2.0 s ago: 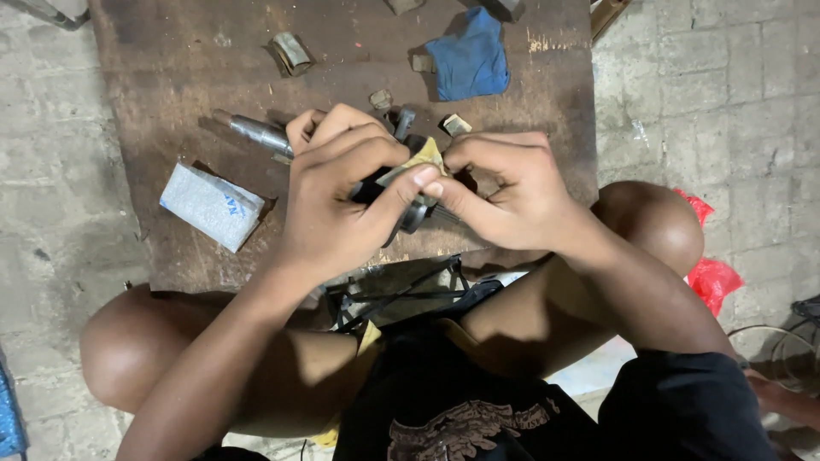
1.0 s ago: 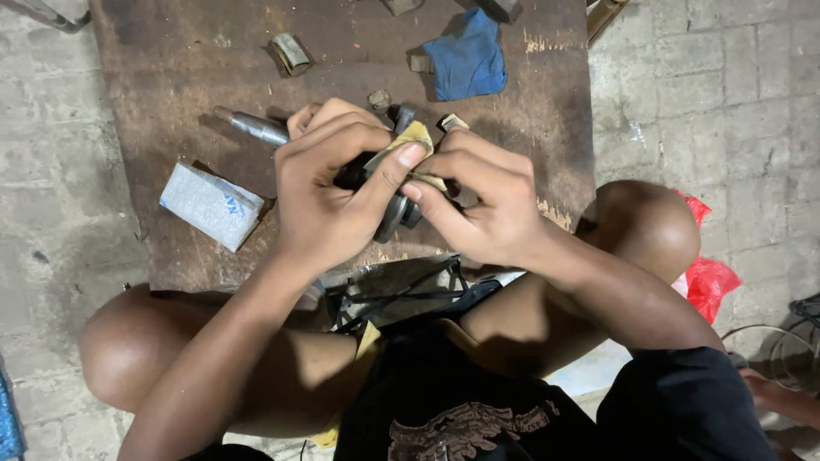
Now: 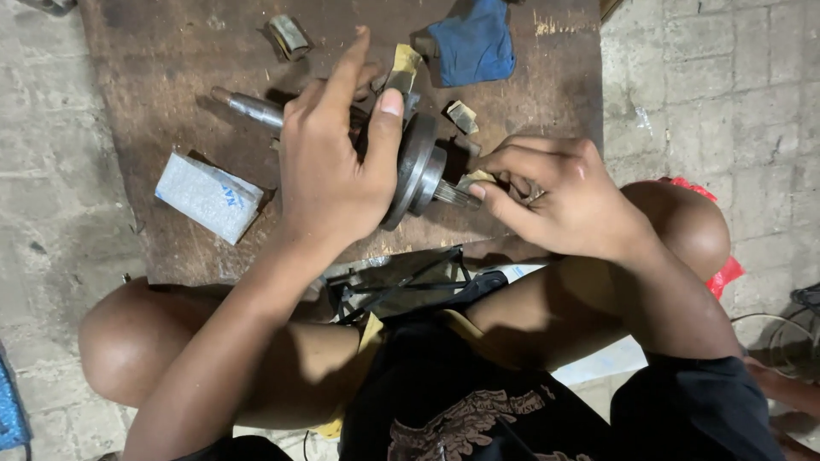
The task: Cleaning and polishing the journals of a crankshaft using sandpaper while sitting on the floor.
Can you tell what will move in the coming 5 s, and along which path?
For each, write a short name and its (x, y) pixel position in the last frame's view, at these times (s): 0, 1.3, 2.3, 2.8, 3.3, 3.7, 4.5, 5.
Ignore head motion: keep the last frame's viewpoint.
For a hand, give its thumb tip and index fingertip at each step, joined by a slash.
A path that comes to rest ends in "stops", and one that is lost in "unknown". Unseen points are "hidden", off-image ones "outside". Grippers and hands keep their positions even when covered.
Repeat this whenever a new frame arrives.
small folded sandpaper scrap: (479, 182) (469, 193) (470, 187) (463, 188) (457, 182) (457, 179) (501, 198) (464, 187)
left hand: (390, 102)/(361, 33) (415, 157)/(400, 98) (414, 159)/(402, 102) (418, 159)/(403, 105) (421, 157)/(407, 102) (422, 154)/(407, 102) (433, 188)/(405, 109) (429, 182)/(401, 113)
right hand: (481, 188)/(492, 173) (469, 199)/(464, 189) (465, 191)/(466, 187) (455, 193)/(459, 189) (447, 187)/(454, 183) (449, 188)/(455, 184) (493, 208)/(494, 204) (460, 196)/(465, 190)

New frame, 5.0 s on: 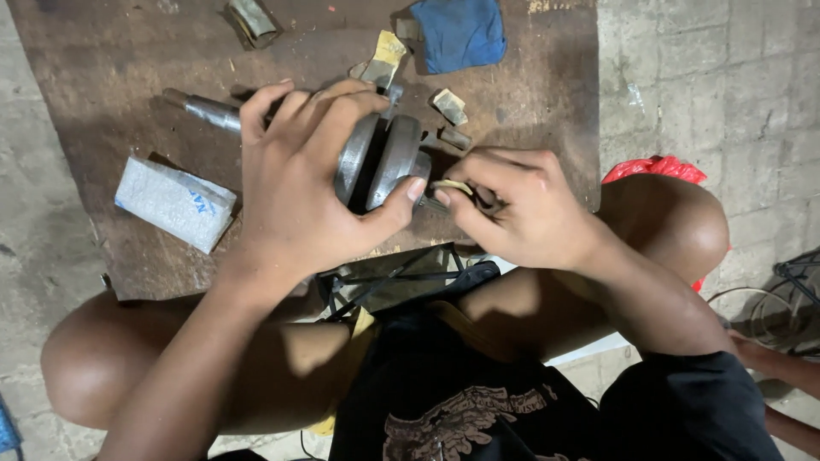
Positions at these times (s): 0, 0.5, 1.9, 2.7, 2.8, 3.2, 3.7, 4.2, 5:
small folded sandpaper scrap: (454, 187) (448, 189) (469, 197) (469, 187) (471, 185) (461, 186) (461, 188) (463, 195) (464, 200)
left hand: (415, 184)/(382, 109) (417, 179)/(384, 109) (417, 181)/(384, 107) (417, 190)/(387, 112) (416, 195)/(386, 112) (417, 208)/(388, 120) (417, 216)/(389, 126) stops
right hand: (449, 197)/(454, 190) (443, 194)/(446, 189) (458, 205)/(456, 194) (468, 196)/(467, 192) (468, 195)/(467, 190) (469, 193)/(467, 183) (463, 204)/(452, 187) (455, 215)/(454, 193) (462, 212)/(453, 197)

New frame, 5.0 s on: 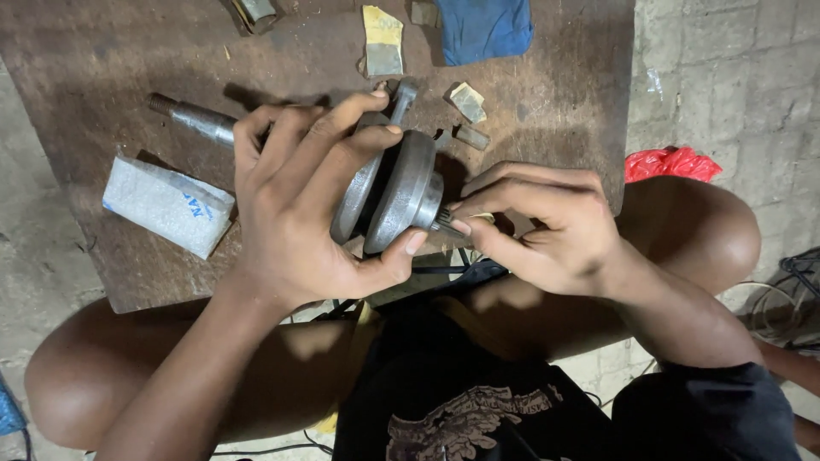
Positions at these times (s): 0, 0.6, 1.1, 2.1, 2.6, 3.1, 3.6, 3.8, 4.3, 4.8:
small folded sandpaper scrap: (474, 218) (464, 214) (469, 210) (459, 219) (459, 213) (461, 214) (457, 212) (456, 210) (463, 220) (466, 226)
left hand: (426, 231)/(396, 140) (428, 230)/(397, 139) (429, 227)/(397, 139) (430, 226)/(397, 138) (430, 213)/(401, 132) stops
right hand: (471, 231)/(462, 214) (467, 228)/(463, 215) (467, 224)/(463, 214) (449, 238)/(458, 212) (460, 223)/(464, 211) (472, 223)/(482, 218) (467, 222)/(487, 222) (461, 221)/(487, 227) (458, 275)/(475, 236) (470, 228)/(483, 233)

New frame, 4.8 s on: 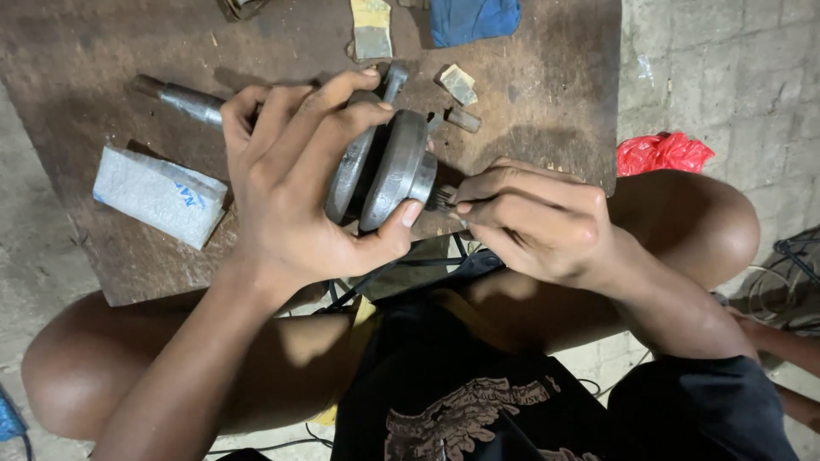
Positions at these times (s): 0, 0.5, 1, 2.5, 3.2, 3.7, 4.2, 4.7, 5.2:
steel crankshaft with connecting rod: (361, 166) (360, 167) (357, 172) (356, 187) (361, 178) (358, 184) (361, 174) (363, 178) (361, 193)
small folded sandpaper scrap: (457, 213) (449, 211) (436, 208) (496, 181) (442, 222) (452, 221) (442, 234) (437, 236) (451, 204)
left hand: (420, 197)/(388, 116) (420, 200)/(388, 118) (353, 209)/(388, 113) (363, 226)/(379, 144) (349, 194)/(403, 128) (356, 196)/(401, 134) (390, 223)/(408, 127) (394, 220)/(408, 132) (436, 209)/(419, 202)
right hand: (462, 215)/(474, 219) (451, 212)/(462, 214) (440, 207)/(455, 216) (487, 181)/(489, 172) (465, 215)/(451, 210) (472, 248)/(467, 234) (443, 246)/(442, 225) (448, 244)/(446, 229) (458, 213)/(463, 191)

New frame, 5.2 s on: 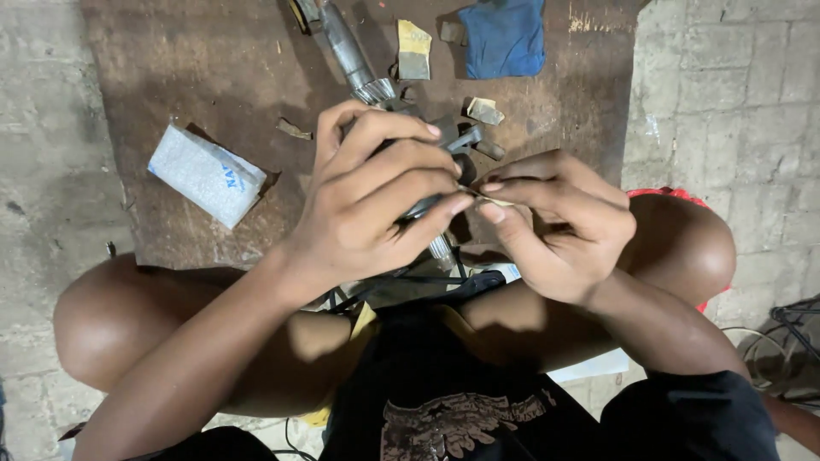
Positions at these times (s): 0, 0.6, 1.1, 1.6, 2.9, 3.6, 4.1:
steel crankshaft with connecting rod: (410, 173) (410, 173) (410, 173) (410, 173) (410, 173) (418, 154) (427, 143)
small folded sandpaper scrap: (484, 197) (482, 186) (473, 192) (475, 209) (490, 200) (462, 208) (473, 195)
left hand: (472, 199)/(458, 190) (470, 213)/(475, 187) (463, 213)/(460, 192) (460, 222)/(456, 199) (467, 205)/(472, 164) (439, 184)/(427, 91) (453, 179)/(429, 83)
right hand: (489, 209)/(496, 188) (475, 198)/(481, 188) (477, 195)/(487, 177) (477, 208)/(491, 212) (499, 198)/(507, 188) (476, 213)/(475, 202) (482, 208)/(479, 199)

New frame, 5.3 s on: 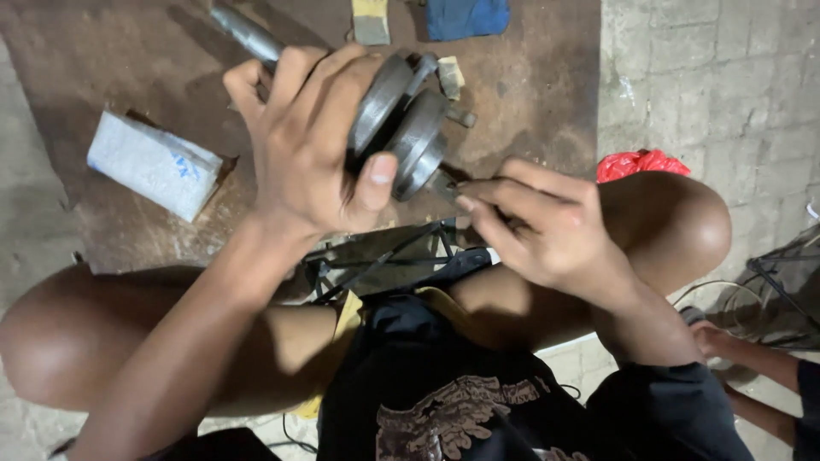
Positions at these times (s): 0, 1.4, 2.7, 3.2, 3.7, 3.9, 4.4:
small folded sandpaper scrap: (456, 192) (456, 192) (440, 172) (436, 181) (449, 164) (440, 164) (457, 178)
left hand: (392, 159)/(397, 56) (380, 139)/(404, 59) (377, 132)/(391, 64) (372, 139)/(388, 69) (393, 142)/(381, 64) (389, 142)/(379, 65) (399, 140)/(386, 72)
right hand: (468, 198)/(462, 188) (463, 193)/(454, 182) (441, 179)/(440, 168) (443, 184)/(441, 178) (455, 174)/(450, 162) (450, 171)/(444, 161) (464, 181)/(456, 173)

